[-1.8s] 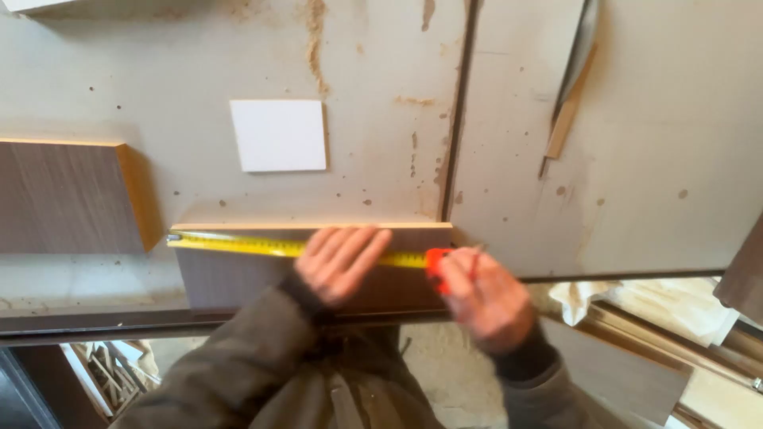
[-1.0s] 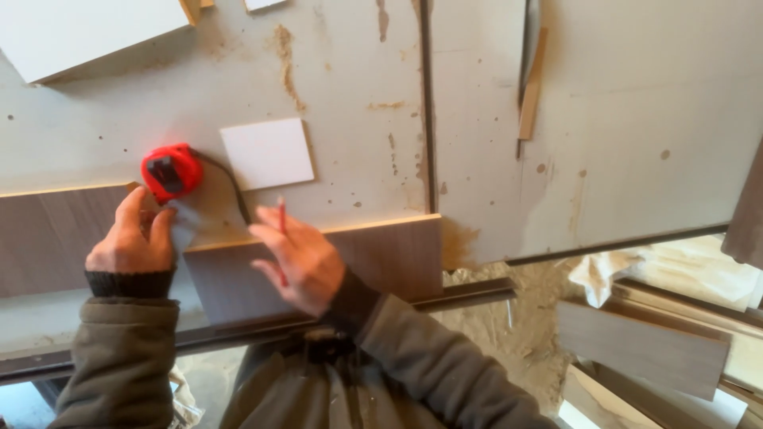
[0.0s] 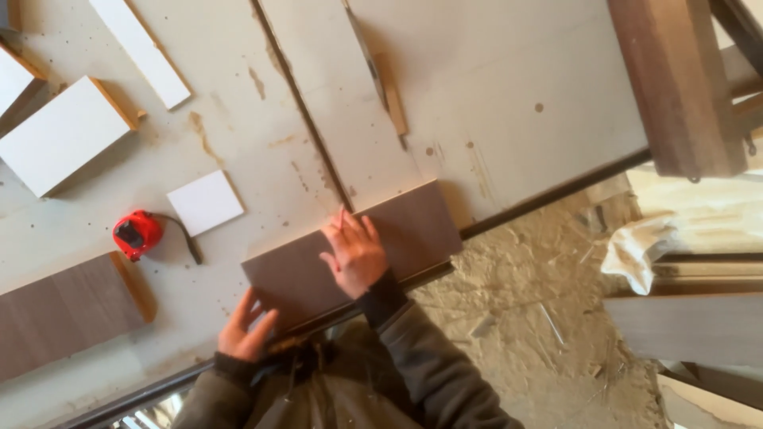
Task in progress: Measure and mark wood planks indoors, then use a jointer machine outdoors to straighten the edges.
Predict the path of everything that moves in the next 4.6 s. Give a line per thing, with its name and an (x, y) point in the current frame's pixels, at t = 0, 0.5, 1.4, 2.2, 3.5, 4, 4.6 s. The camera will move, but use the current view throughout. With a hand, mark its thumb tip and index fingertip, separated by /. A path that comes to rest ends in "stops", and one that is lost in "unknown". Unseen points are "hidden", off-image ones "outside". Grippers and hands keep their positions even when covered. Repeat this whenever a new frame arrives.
brown laminated plank: (353, 260) (356, 256) (357, 257) (357, 257) (375, 240) (406, 234) (406, 234)
red pencil: (341, 222) (257, 280) (215, 300) stops
metal fence stop: hidden (283, 355) (294, 344) (298, 337) (243, 359) (250, 352) (277, 339)
left hand: (272, 317)/(252, 288) (265, 381)/(266, 367) (283, 377)/(280, 377) (279, 369)/(278, 348) (266, 371)/(268, 357) (271, 362)/(269, 354) (284, 319)/(286, 318)
right hand: (322, 256)/(325, 226) (255, 294)/(240, 284) (315, 358)/(314, 349) (295, 384)/(303, 386) (455, 221)/(471, 201) (486, 210)/(493, 195) (478, 226)/(484, 202)

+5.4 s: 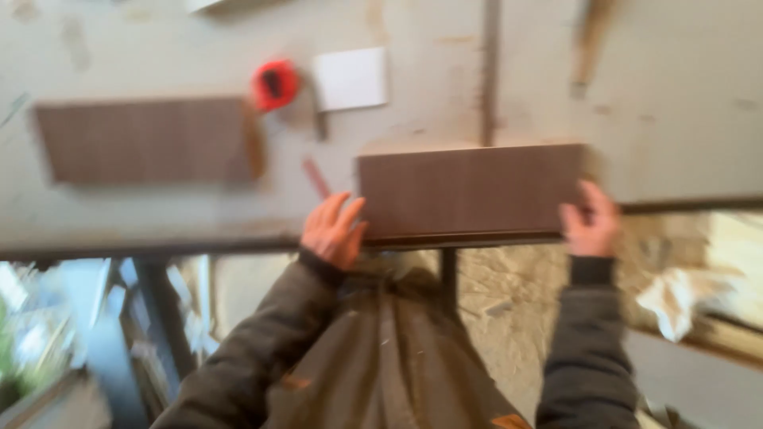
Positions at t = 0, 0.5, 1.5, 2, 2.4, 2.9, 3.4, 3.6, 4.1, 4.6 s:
thin wood strip: (591, 38) (591, 38) (577, 65) (725, 142) outside stops
sliding saw table with fence: (256, 95) (256, 95) (256, 95) (256, 95) (263, 98) (229, 58) (221, 51) (219, 48) stops
left hand: (357, 228)/(354, 202) (422, 172)/(422, 137) (424, 165)/(421, 138) (418, 166)/(404, 128) (394, 175)/(384, 143) (400, 175)/(397, 147) (408, 174)/(407, 148) (405, 175)/(404, 148) (408, 171)/(408, 147) (410, 171)/(409, 144)
right hand: (564, 208)/(583, 183) (482, 196)/(490, 180) (579, 100)/(597, 94) (648, 155)/(668, 165) (475, 163)/(491, 134) (466, 166)/(492, 135) stops

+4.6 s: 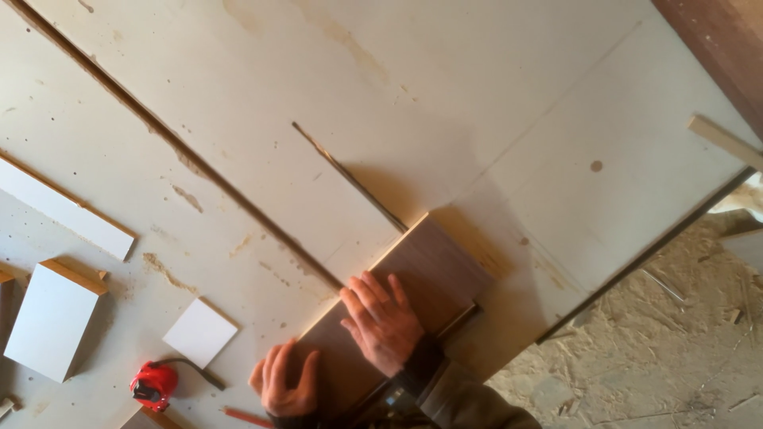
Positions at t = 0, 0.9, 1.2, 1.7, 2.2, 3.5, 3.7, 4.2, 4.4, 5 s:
brown laminated plank: (380, 316) (380, 320) (370, 325) (365, 337) stops
sliding saw table with fence: (145, 327) (132, 380) (118, 390) (131, 376) (163, 343) (162, 349) stops
left hand: (315, 353)/(291, 341) (313, 377)/(278, 361) (407, 400)/(365, 361) (401, 386)/(354, 358) (400, 375)/(357, 349) stops

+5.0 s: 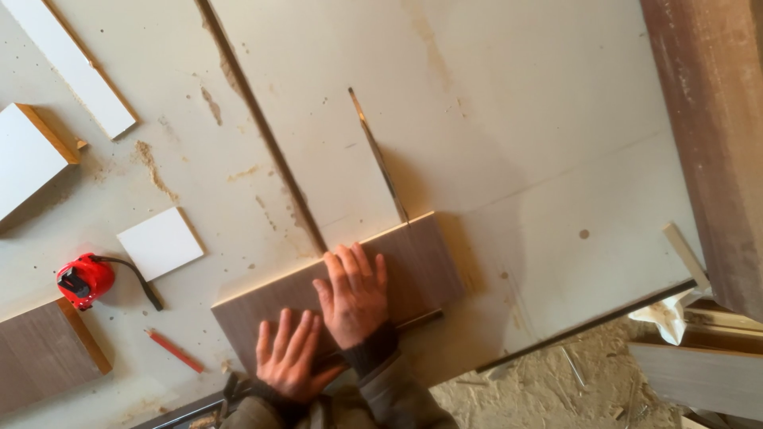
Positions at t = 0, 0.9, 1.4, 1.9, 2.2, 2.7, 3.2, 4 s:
brown laminated plank: (341, 296) (342, 296) (342, 294) (338, 299) (336, 302) (337, 312) (318, 327) (337, 302)
sliding saw table with fence: (116, 241) (117, 242) (115, 241) (112, 247) (108, 247) (43, 299) (46, 325) (78, 316)
left hand: (344, 360)/(314, 319) (344, 357)/(315, 318) (343, 357)/(315, 316) (344, 357)/(314, 317) (341, 356)/(316, 315) (348, 355)/(324, 311) (280, 396)/(233, 361) (276, 393)/(248, 360)
right hand: (316, 280)/(330, 252) (317, 276)/(330, 250) (317, 275)/(331, 250) (316, 277)/(331, 251) (316, 274)/(330, 249) (339, 317)/(332, 311) (296, 407)/(292, 401) (277, 299)/(279, 270)

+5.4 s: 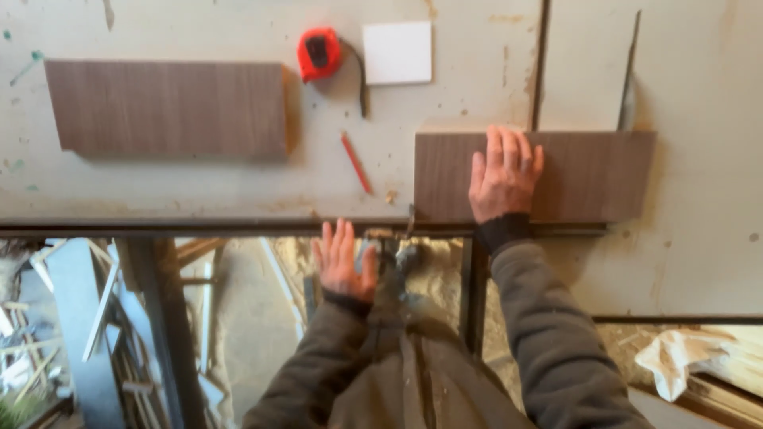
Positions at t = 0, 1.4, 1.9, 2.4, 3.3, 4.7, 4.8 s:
red pencil: (355, 163) (355, 163) (362, 148) (361, 142) stops
sliding saw table with fence: (292, 72) (299, 61) (296, 67) (314, 36) (308, 27) (332, 38) (329, 38)
left hand: (372, 247)/(346, 226) (362, 231)/(365, 217) (365, 222)/(416, 175) (363, 238)/(429, 200) (362, 231)/(419, 197) (363, 235)/(420, 199) (367, 235)/(423, 198)
right hand: (477, 156)/(493, 129) (482, 158)/(499, 130) (481, 157)/(498, 128) (483, 159)/(503, 128) (368, 269)/(369, 278) (487, 199)/(512, 184) (486, 192)/(510, 172)

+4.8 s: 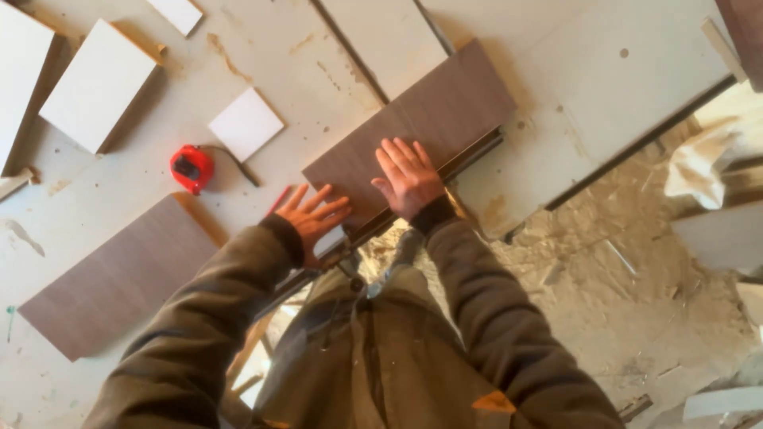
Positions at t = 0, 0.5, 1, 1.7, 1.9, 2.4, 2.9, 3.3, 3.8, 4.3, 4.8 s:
brown laminated plank: (411, 142) (409, 132) (403, 135) (405, 132) (405, 130) (404, 130) (396, 139) (390, 135) (393, 141) (417, 126) (186, 185)
sliding saw table with fence: (176, 157) (169, 169) (178, 177) (204, 174) (205, 174) (206, 174) (208, 177) (206, 177) (182, 185) (191, 160) (191, 160)
left hand: (325, 266)/(347, 209) (399, 233)/(377, 191) (382, 191)/(369, 170) (390, 183)/(379, 164) (392, 182)/(379, 163) (397, 180)/(378, 161) (392, 185)/(378, 169) (388, 185)/(376, 169) (335, 206)/(316, 210) (352, 192)/(340, 198) (115, 301)/(127, 275)
right hand: (376, 176)/(382, 150) (380, 171)/(379, 153) (379, 169)/(375, 153) (384, 162)/(381, 145) (385, 161)/(382, 145) (385, 161)/(382, 145) (393, 177)/(388, 161) (391, 174)/(386, 157) (465, 129)/(479, 105) (514, 88)/(508, 84) (300, 172)/(285, 146)

